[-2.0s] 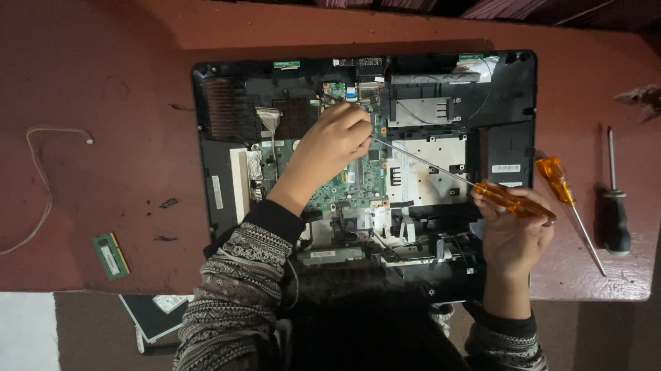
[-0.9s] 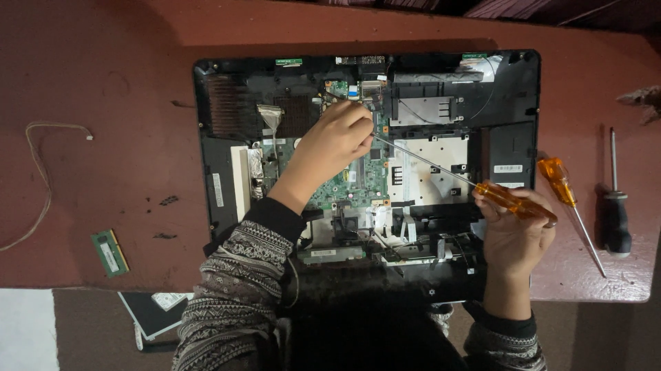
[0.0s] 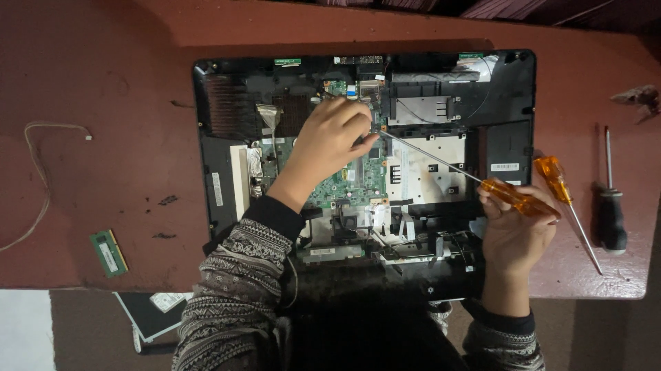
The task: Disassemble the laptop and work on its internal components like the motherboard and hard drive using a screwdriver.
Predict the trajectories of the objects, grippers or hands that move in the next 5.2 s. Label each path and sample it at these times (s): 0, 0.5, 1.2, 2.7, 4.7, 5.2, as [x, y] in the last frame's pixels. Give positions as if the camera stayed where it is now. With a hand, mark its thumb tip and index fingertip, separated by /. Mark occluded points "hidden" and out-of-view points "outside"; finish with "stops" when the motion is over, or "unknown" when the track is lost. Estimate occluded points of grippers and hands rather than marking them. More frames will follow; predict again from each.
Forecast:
long orange-handled screwdriver: [491, 185] [491, 189] [481, 185] [457, 154] [377, 82] [404, 103]
left hand: [376, 137]/[362, 134] [348, 117]/[359, 117] [348, 118]/[360, 118] [349, 123]/[364, 119] [365, 122]/[377, 125] [370, 129]/[369, 123]
right hand: [545, 215]/[521, 189] [525, 208]/[519, 194] [520, 203]/[513, 186] [487, 164]/[527, 138] [387, 108]/[493, 126] [373, 91]/[474, 115]

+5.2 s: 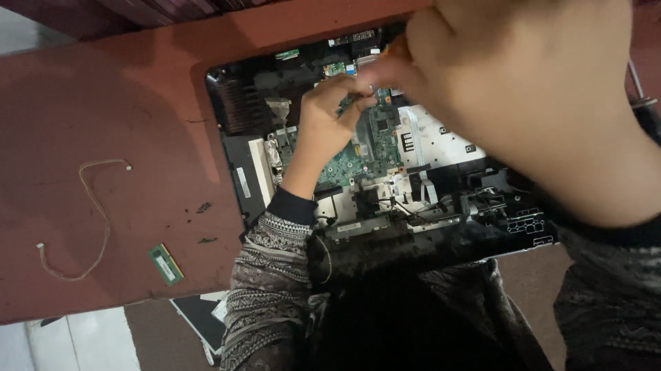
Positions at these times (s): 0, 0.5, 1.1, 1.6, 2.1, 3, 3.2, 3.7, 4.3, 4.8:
long orange-handled screwdriver: [390, 52] [394, 54] [400, 57] [397, 86] [390, 64] [401, 61] [404, 61] [408, 82] [419, 99] [518, 188]
left hand: [373, 98]/[370, 93] [382, 100]/[383, 80] [377, 96]/[384, 74] [381, 98]/[378, 102] [377, 92]/[377, 93] [372, 90]/[380, 97] [373, 92]/[382, 86] [285, 242]/[261, 213] [296, 261]/[244, 237] [286, 265]/[242, 235]

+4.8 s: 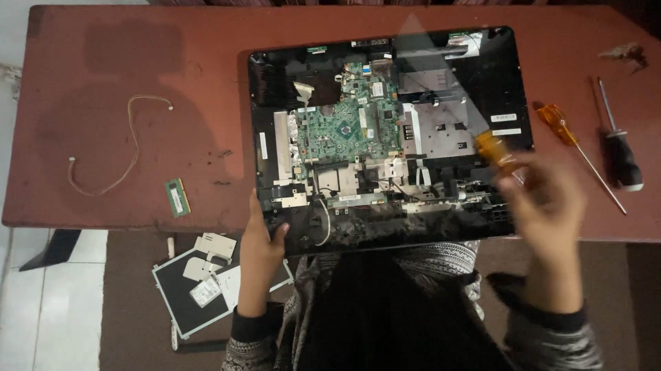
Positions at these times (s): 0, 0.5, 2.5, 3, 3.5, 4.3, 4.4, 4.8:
long orange-handled screwdriver: [490, 146] [458, 152] [485, 134] [507, 114] [532, 92] [438, 165] [438, 164] [449, 165]
green RAM module: [178, 198] [178, 198] [178, 198] [178, 198] [168, 195] [350, 82] [353, 95] [362, 120]
left hand: [286, 225]/[252, 191] [284, 227]/[251, 194] [268, 216]/[248, 198] [186, 221]/[140, 180] [189, 203]/[156, 172] [363, 91]/[342, 59] [368, 106]/[346, 67] [374, 138]/[360, 96]
right hand: [519, 178]/[536, 158] [488, 169]/[484, 153] [516, 138]/[519, 138] unknown

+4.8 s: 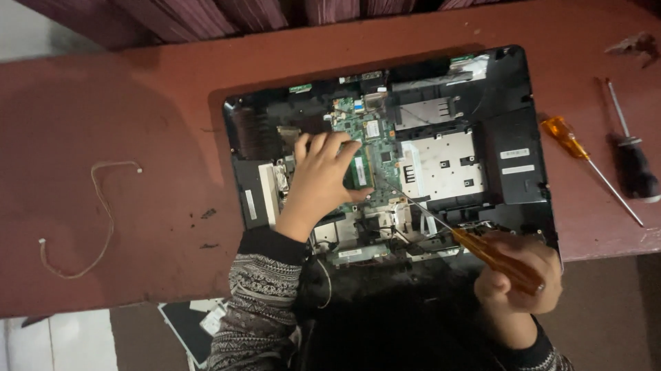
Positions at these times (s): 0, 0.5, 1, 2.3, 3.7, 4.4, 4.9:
long orange-handled screwdriver: [462, 237] [466, 230] [467, 224] [464, 223] [487, 241] [443, 225] [379, 259]
left hand: [375, 191]/[356, 142] [372, 193]/[359, 148] [372, 198]/[366, 134] [355, 178]/[352, 146] [358, 183]/[353, 149] [316, 205]/[313, 164] outside
right hand: [494, 276]/[505, 245] [507, 265]/[516, 242] [510, 256]/[520, 231] [501, 259]/[511, 229] [547, 276]/[540, 263] [484, 265]/[486, 238] [389, 308]/[379, 299]

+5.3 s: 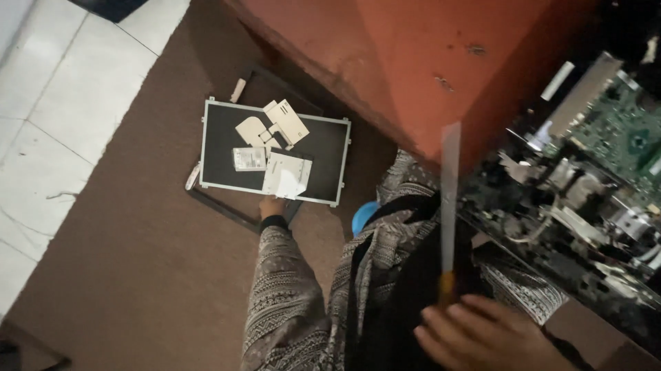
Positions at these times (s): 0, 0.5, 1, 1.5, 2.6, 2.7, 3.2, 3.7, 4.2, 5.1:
long orange-handled screwdriver: [447, 280] [371, 266] [387, 251] [400, 255] [491, 294] [501, 298] outside hidden hidden hidden
silver hard drive with white label: [249, 159] [258, 149] [263, 151] [261, 154] [414, 87] [442, 86] [600, 119] outside hidden outside
left hand: [283, 197]/[285, 199] [256, 173]/[252, 142] [267, 167]/[252, 149] [257, 175]/[248, 153] [396, 97]/[383, 86] [414, 95]/[402, 81] [491, 119]/[486, 76] [632, 212]/outside outside outside
right hand: [448, 339]/[425, 327] [406, 320]/[379, 309] [411, 298]/[388, 290] [417, 304]/[398, 290] [488, 346]/[478, 325] [495, 345]/[489, 327] outside/[603, 370] unknown

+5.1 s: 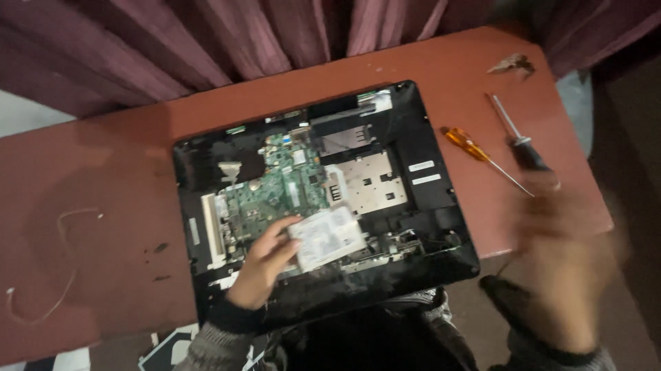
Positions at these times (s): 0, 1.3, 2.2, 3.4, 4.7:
silver hard drive with white label: [326, 237] [254, 241] [297, 225] [362, 134] [353, 137]
left hand: [304, 243]/[309, 220] [230, 258]/[229, 237] [248, 235]/[249, 211] [320, 199]/[320, 194] [329, 111]/[327, 101]
right hand: [492, 228]/[488, 181] [458, 214]/[460, 198] [374, 224]/[374, 187] [378, 128]/[380, 111] [369, 129]/[376, 108]

